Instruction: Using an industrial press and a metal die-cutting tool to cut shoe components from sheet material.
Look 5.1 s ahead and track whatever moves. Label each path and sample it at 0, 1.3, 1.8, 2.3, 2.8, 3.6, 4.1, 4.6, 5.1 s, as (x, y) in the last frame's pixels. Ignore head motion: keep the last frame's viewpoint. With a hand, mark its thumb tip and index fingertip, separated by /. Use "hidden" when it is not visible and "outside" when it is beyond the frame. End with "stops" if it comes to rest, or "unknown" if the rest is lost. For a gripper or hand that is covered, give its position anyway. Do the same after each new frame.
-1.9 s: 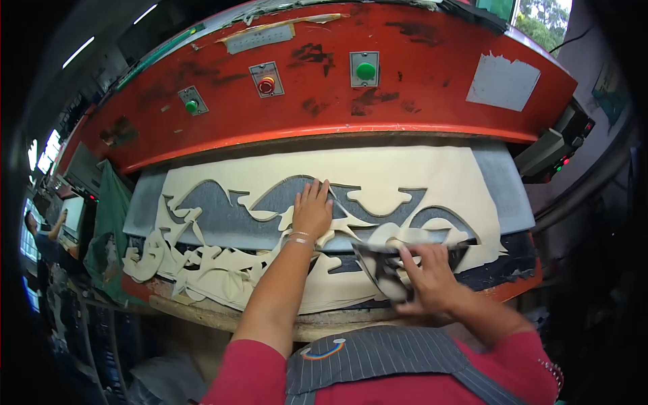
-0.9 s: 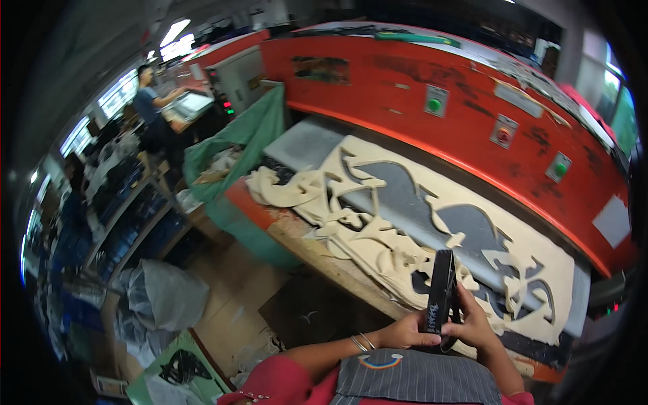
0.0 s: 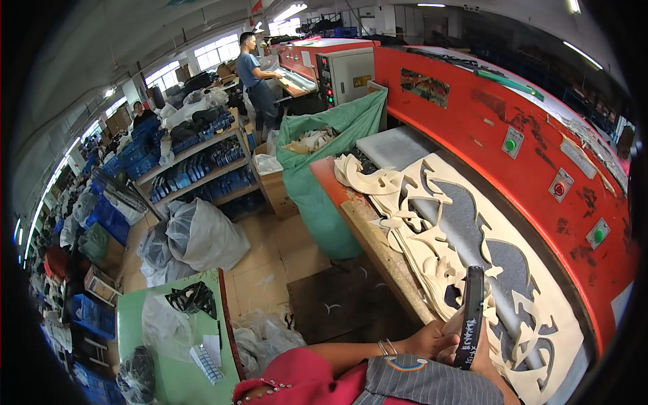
curved metal cutting die: (471, 316) (506, 299) (502, 303) (519, 339) (495, 353) (492, 360) (492, 356) (492, 354) (497, 372)
stack of curved beige cutouts: (456, 322) (362, 166) stops
pointed beige offcut: hidden (510, 286) (510, 286) (510, 286) (511, 316) (384, 140) hidden hidden hidden
left hand: (457, 335)/(463, 344) (349, 156)/(350, 155) (511, 348)/(548, 347) (576, 323)/(576, 322) (525, 309)/(526, 305) (393, 166)/(388, 163) (457, 297)/(464, 275) (473, 336)/(477, 325) (480, 358)/(475, 354)
right hand: (447, 347)/(468, 313) (484, 336)/(496, 330) (513, 320)/(525, 300) (525, 352)/(540, 337) (497, 377)/(515, 360) (496, 381)/(515, 362) (496, 373)/(514, 356) (498, 373)/(516, 356) (507, 387)/(523, 371)

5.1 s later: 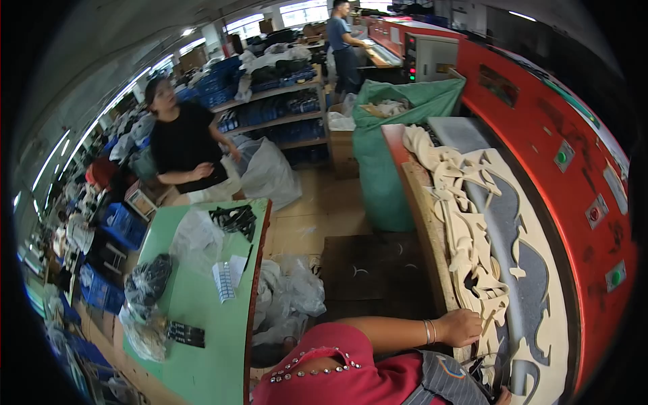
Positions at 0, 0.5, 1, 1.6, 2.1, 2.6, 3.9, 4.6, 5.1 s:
curved metal cutting die: (481, 373) (482, 371) (486, 349) (488, 352) (489, 355) (496, 347) (564, 322) (560, 329) (560, 329)
left hand: (475, 339)/(472, 334) (467, 342)/(459, 339) (466, 318)/(459, 316) (476, 290)/(471, 289) (453, 232)/(456, 228) (486, 290)/(493, 277) (537, 296)/(537, 292) (475, 344)/(481, 342) (472, 352)/(476, 347)
right hand: (484, 394)/(504, 383) (483, 395)/(502, 382) (478, 375)/(497, 365) (476, 379)/(496, 369) (477, 381)/(497, 371) (482, 371)/(498, 364) (541, 349)/(556, 348) (510, 363)/(526, 358) (511, 317)/(512, 311)

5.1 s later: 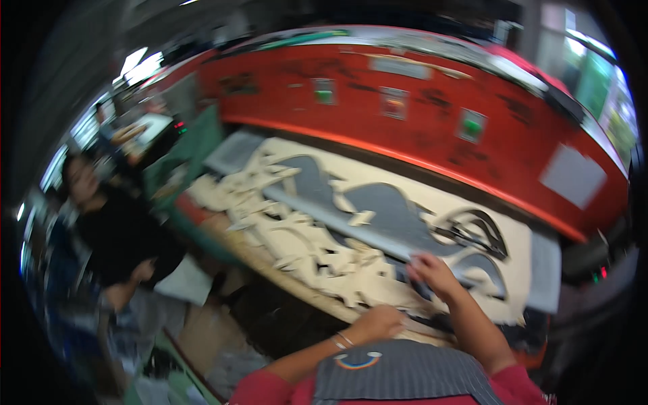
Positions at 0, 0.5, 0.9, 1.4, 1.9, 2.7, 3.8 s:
sliding press table with gray cutting board: (364, 233) (364, 233) (364, 233) (393, 242) (380, 231) (380, 231) (403, 232)
left hand: (406, 325)/(406, 316) (417, 332)/(411, 329) (402, 307)/(401, 303) (399, 297)/(399, 293) (316, 156)/(299, 142) (267, 142)/(245, 145) (386, 299)/(380, 293)
right hand: (413, 268)/(412, 259) (415, 314)/(413, 305) (445, 290)/(444, 282) (452, 287)/(451, 279) (451, 197)/(463, 186) (464, 193)/(479, 194) (415, 319)/(422, 307)

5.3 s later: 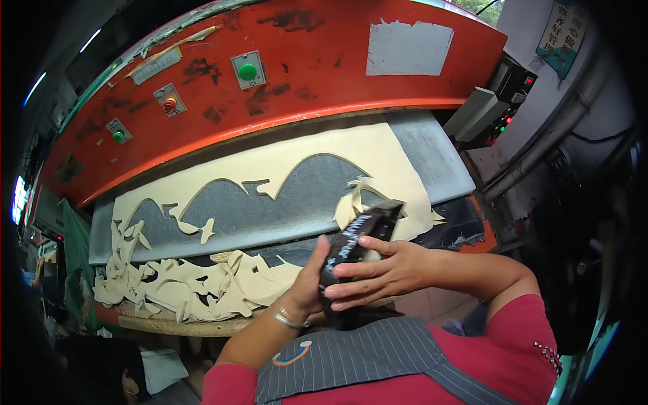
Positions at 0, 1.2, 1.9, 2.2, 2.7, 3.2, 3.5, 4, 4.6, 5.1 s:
curved metal cutting die: (359, 258) (252, 293) (165, 337) (201, 329) (193, 282) (167, 290) (164, 294) (134, 246) (139, 263) (139, 263)
large beige layered sheet: (268, 170) (268, 170) (268, 170) (268, 170) (268, 170) (268, 170) (268, 170) (252, 180) (248, 172) (237, 186)
stack of curved beige cutouts: (367, 255) hidden (184, 356) (172, 349) (96, 352) (98, 299) (92, 266) stops
left hand: (316, 238)/(360, 243) (257, 316)/(274, 294) (192, 380)/(188, 353) (175, 362)/(195, 364) (100, 354)/(104, 342) (98, 291)/(95, 292) (102, 228)/(103, 226) (119, 208)/(122, 213) (119, 194)/(125, 198) (120, 204)/(117, 210)
right hand: (369, 291)/(336, 302) (296, 337)/(293, 297) (206, 369)/(178, 318) (224, 370)/(204, 330) (224, 292)/(193, 255) (186, 303)/(171, 271) (180, 311)/(170, 277) (149, 263)/(137, 234) (263, 164)/(278, 169) (284, 165)/(300, 177)

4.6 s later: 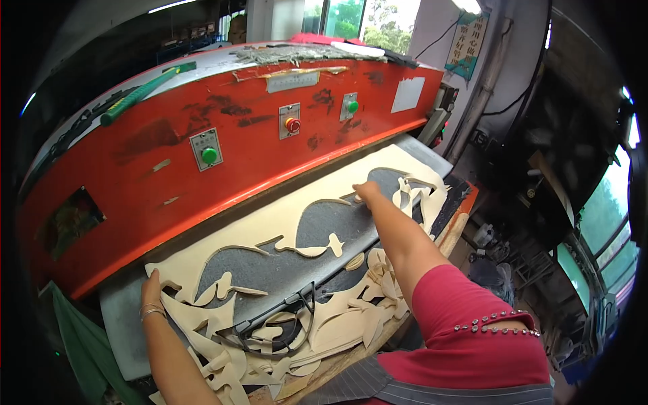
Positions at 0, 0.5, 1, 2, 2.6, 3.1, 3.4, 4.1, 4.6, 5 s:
curved metal cutting die: (271, 324) (271, 324) (271, 324) (271, 324) (310, 338) (306, 336) (235, 274) (206, 282) (213, 275) (213, 274)
large beige layered sheet: (289, 218) (291, 229) (300, 244) stops
left hand: (156, 268)/(165, 272) (167, 278)/(158, 291) (190, 313)/(171, 306) (362, 370)/(345, 356) outside (160, 358)/(152, 349) (194, 307)/(185, 299) (172, 296)/(159, 282) (174, 296)/(152, 279) (178, 295)/(157, 278)
right hand: (351, 187)/(360, 190) (371, 183)/(380, 191) (392, 202)/(399, 187) (381, 333)/(360, 337) (343, 325)/(297, 295) (344, 313)/(318, 298) (270, 275)/(256, 251) (237, 293)/(228, 260) (244, 289)/(245, 252) (241, 289)/(245, 256)

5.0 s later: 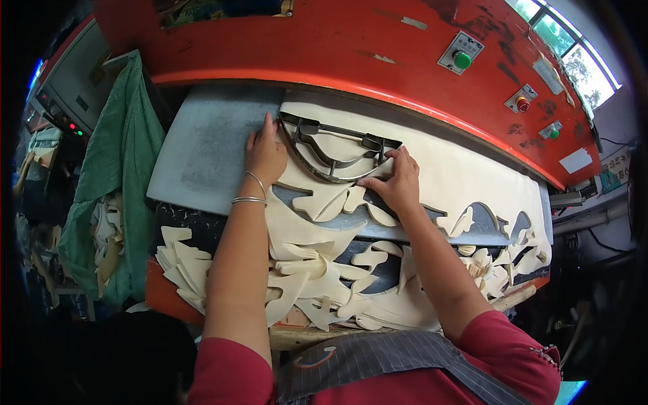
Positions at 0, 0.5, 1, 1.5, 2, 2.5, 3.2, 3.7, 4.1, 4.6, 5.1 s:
curved metal cutting die: (336, 148) (342, 145) (330, 152) (330, 152) (330, 152) (330, 152) (336, 168) (415, 286) (398, 306) (487, 254) (454, 206)
sliding press table with gray cutting board: (380, 228) (380, 228) (380, 228) (380, 228) (387, 212) (393, 214) (382, 228) stops
stack of curved beige cutouts: hidden hidden hidden hidden hidden hidden (322, 194) (429, 313) (384, 343) (218, 357) (230, 325)
left hand: (277, 143)/(265, 111) (279, 140)/(268, 108) (297, 135)/(295, 116) (537, 210)/(515, 217) (382, 354)/(374, 352) (380, 359)/(368, 356) (296, 193)/(281, 165) (414, 350)/(422, 327) (415, 382)/(409, 364) (194, 365)/(219, 355) (196, 318)/(167, 307)
right hand: (362, 183)/(391, 155) (365, 180)/(393, 154) (490, 191)/(515, 165) (588, 201)/(590, 203) (407, 351)/(412, 341) (410, 354)/(410, 338) (345, 225)/(343, 156) (416, 348)/(445, 286) (396, 370)/(412, 321) (521, 255)/(510, 263) (469, 242)/(482, 203)

